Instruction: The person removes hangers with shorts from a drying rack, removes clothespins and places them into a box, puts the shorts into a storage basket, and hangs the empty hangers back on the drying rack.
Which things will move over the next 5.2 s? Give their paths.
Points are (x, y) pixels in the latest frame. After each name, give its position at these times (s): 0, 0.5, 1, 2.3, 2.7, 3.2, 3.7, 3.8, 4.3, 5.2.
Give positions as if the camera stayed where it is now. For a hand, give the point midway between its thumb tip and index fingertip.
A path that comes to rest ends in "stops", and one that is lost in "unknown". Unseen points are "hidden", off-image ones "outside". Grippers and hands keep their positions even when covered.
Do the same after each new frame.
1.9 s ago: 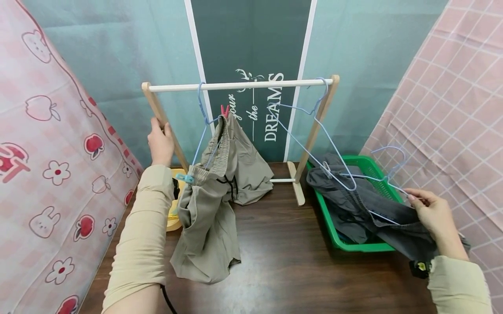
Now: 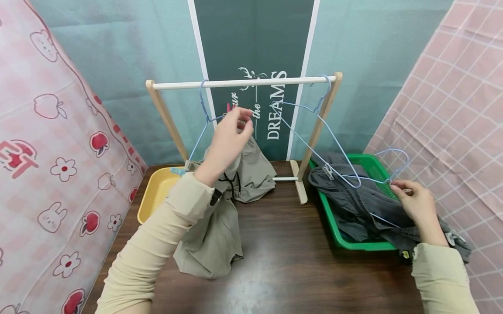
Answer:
gray clothespin: (329, 171) (330, 169) (329, 180) (323, 194) (321, 189) (322, 181) (297, 150) (287, 140) (250, 107) (134, 100)
gray clothespin: (454, 238) (453, 242) (465, 233) (456, 226) (456, 227) (458, 231) (460, 235) stops
left hand: (256, 118) (282, 156) (305, 177) (326, 191) (323, 187) (320, 179) (296, 149) (287, 141) (247, 109) (128, 105)

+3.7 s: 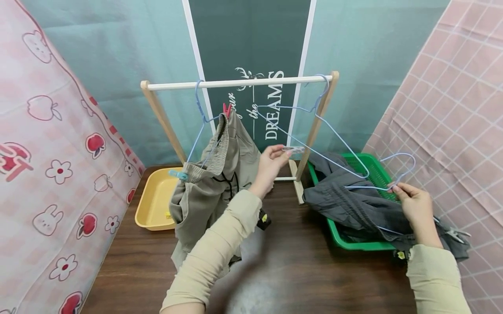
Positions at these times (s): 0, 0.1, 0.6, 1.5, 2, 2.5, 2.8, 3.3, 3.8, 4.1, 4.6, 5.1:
gray clothespin: (294, 150) (283, 140) (246, 108) (127, 101) (136, 160) (156, 199) (159, 211) (161, 219) stops
left hand: (293, 149) (283, 141) (243, 110) (122, 106) (132, 163) (153, 201) (157, 212) (158, 222) (152, 208) (141, 183) (145, 134) (199, 124)

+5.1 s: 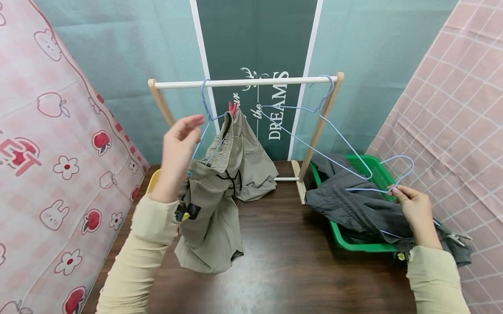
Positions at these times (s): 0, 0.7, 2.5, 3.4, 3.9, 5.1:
dark gray shorts: (373, 213) (372, 212) (371, 215) (376, 217) (385, 213) (381, 220)
blue wire hanger: (387, 200) (386, 199) (372, 197) (380, 190) (393, 172) (351, 171)
gray clothespin: (460, 239) (457, 233) (438, 216) (458, 212) (464, 203) (392, 190)
left hand: (205, 122) (298, 178) (313, 200) (312, 191) (326, 185) (397, 193)
right hand: (400, 189) (398, 188) (443, 212) (465, 220) (469, 209) (406, 202)

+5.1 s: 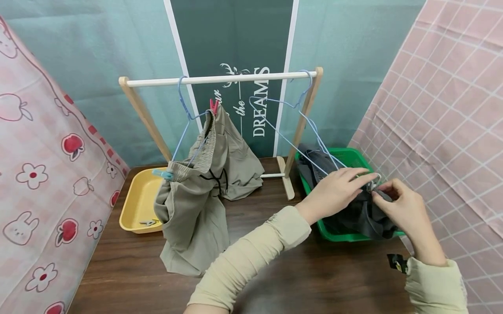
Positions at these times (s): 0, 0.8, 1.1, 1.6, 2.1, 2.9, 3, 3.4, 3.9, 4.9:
blue wire hanger: (334, 166) (331, 166) (332, 167) (331, 168) (327, 166) (346, 168) (346, 169) (348, 171) stops
gray clothespin: (373, 182) (369, 192) (368, 195) (368, 195) (365, 191) (315, 134) (303, 125) (222, 94) (118, 100) (140, 192)
left hand: (377, 185) (373, 192) (370, 192) (370, 190) (365, 182) (315, 135) (304, 127) (223, 101) (124, 107) (140, 194)
right hand: (386, 193) (384, 196) (383, 200) (381, 203) (386, 203) (403, 192) (402, 193) (402, 194) (400, 197) (398, 198)

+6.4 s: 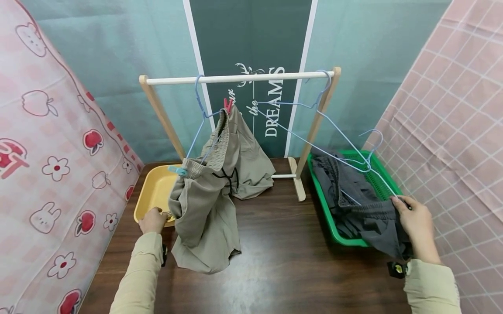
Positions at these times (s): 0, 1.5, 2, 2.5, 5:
blue wire hanger: (365, 181) hidden (370, 191) (371, 191) hidden
left hand: (164, 215) (193, 152) (259, 168) (289, 188) (301, 199)

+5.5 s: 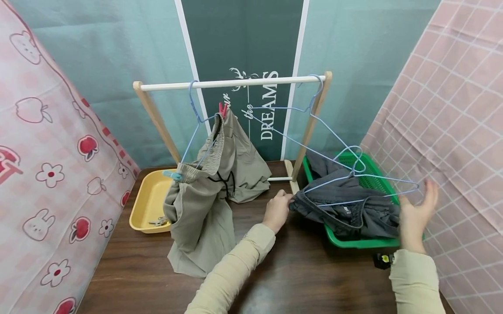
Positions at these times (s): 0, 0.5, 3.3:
left hand: (299, 200) (304, 193) (160, 100)

